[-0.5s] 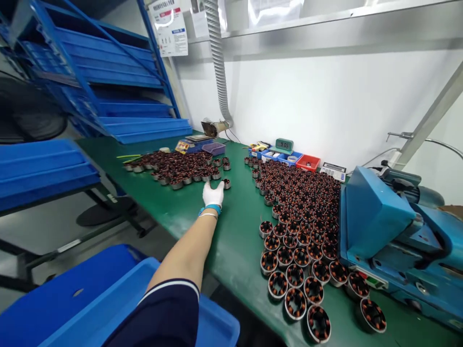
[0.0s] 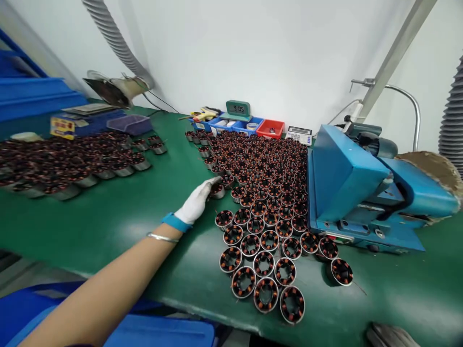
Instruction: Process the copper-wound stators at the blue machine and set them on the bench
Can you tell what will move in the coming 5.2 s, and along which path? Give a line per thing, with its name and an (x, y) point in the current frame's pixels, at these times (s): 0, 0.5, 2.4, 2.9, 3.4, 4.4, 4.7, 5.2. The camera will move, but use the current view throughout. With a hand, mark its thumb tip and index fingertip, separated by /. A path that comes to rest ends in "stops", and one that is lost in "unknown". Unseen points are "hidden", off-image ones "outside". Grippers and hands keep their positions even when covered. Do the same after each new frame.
copper-wound stator: (217, 190) (228, 226) hidden hidden hidden hidden hidden hidden
copper-wound stator: hidden hidden hidden hidden (170, 116) (182, 130) (174, 147) (147, 188)
left hand: (207, 179)/(217, 178) (199, 219)/(207, 205) (193, 239)/(172, 228) (190, 238)/(163, 230) (149, 215)/(107, 217) (137, 219)/(100, 215) (135, 213)/(98, 213) (181, 237)/(153, 205)

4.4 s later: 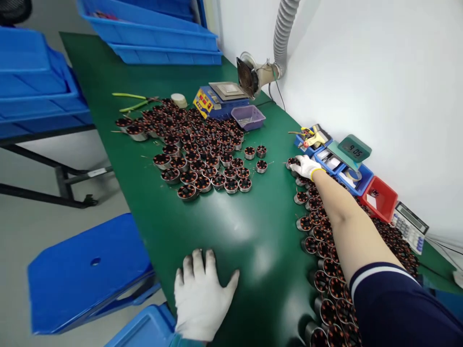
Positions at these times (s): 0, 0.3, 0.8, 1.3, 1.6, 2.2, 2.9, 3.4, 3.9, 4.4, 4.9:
copper-wound stator: (293, 164) (284, 195) (253, 246) (253, 246) (253, 246) (253, 246) (256, 328) hidden hidden hidden hidden
bunch of copper-wound stators: hidden hidden (325, 209) (329, 203) (314, 199) (296, 220) (279, 292) (285, 294) (285, 294) (285, 294) hidden
copper-wound stator: hidden hidden hidden hidden hidden (320, 195) (320, 195) (312, 189) (303, 233) (301, 237) hidden
bunch of copper-wound stators: (221, 169) (221, 169) (221, 169) (221, 169) (221, 169) (221, 169) (221, 169) (221, 169) (221, 169) (221, 169) (234, 169)
left hand: (232, 271)/(210, 246) (235, 271)/(211, 248) outside/(253, 279) (249, 294)/(225, 259) (257, 274)/(238, 229) (276, 278)/(267, 229) outside/(261, 285) outside/(263, 322) outside/(241, 306) (248, 244)/(228, 219) (232, 194)/(191, 160)
right hand: (290, 167)/(294, 160) (284, 200)/(284, 188) (286, 318)/(279, 290) (320, 210)/(323, 196) (309, 185)/(319, 175) (301, 225)/(299, 206) (291, 288)/(282, 260) (302, 189)/(311, 186) (293, 229)/(294, 226) (293, 213)/(289, 202) (287, 218)/(298, 187)

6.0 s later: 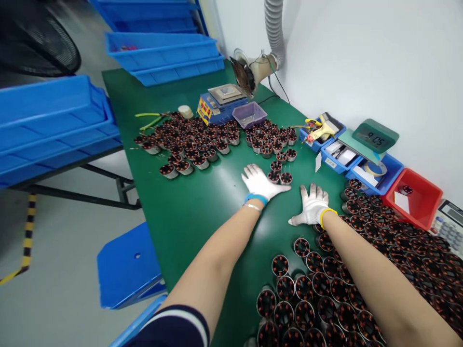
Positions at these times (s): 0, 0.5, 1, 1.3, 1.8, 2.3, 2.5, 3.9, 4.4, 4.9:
bunch of copper-wound stators: (273, 147) (280, 137) stops
bunch of copper-wound stators: (187, 157) (187, 157) (216, 150) (233, 146) (235, 141) stops
left hand: (283, 185)/(253, 165) (274, 171)/(246, 154) unknown

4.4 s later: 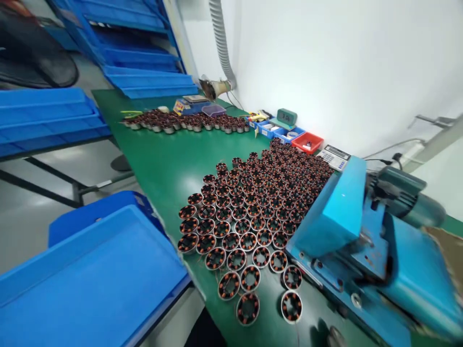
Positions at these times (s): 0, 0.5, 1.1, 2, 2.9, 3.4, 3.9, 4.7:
copper-wound stator: (292, 307) (291, 307) outside (401, 340) outside outside outside outside

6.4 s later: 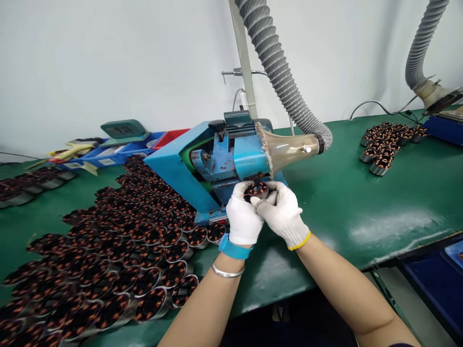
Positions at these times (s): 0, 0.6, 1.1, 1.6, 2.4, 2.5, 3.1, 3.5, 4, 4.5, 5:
copper-wound stator: (256, 193) (259, 190) (259, 186) (259, 198) (255, 187) (256, 185) (261, 186) (264, 192) (273, 193) (265, 192) (263, 186)
right hand: (252, 198)/(260, 185) (254, 199)/(264, 187) (254, 193)/(264, 183) (261, 210)/(263, 187) (253, 192)/(253, 183) (254, 190)/(254, 183) (260, 192)/(261, 181) (262, 197)/(266, 183) (263, 198)/(275, 186) (257, 197)/(267, 190) (254, 190)/(265, 186)

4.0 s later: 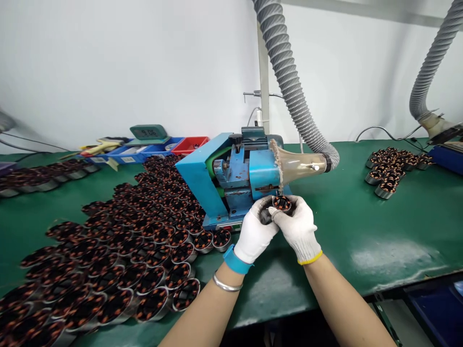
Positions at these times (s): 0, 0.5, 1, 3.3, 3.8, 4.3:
copper-wound stator: (281, 205) (274, 204) (272, 198) outside outside outside
left hand: (282, 217)/(274, 197) (280, 214)/(270, 197) (276, 210)/(267, 197) outside outside outside/(81, 336)
right hand: (271, 209)/(282, 199) (265, 207)/(275, 202) (263, 200)/(273, 198) unknown

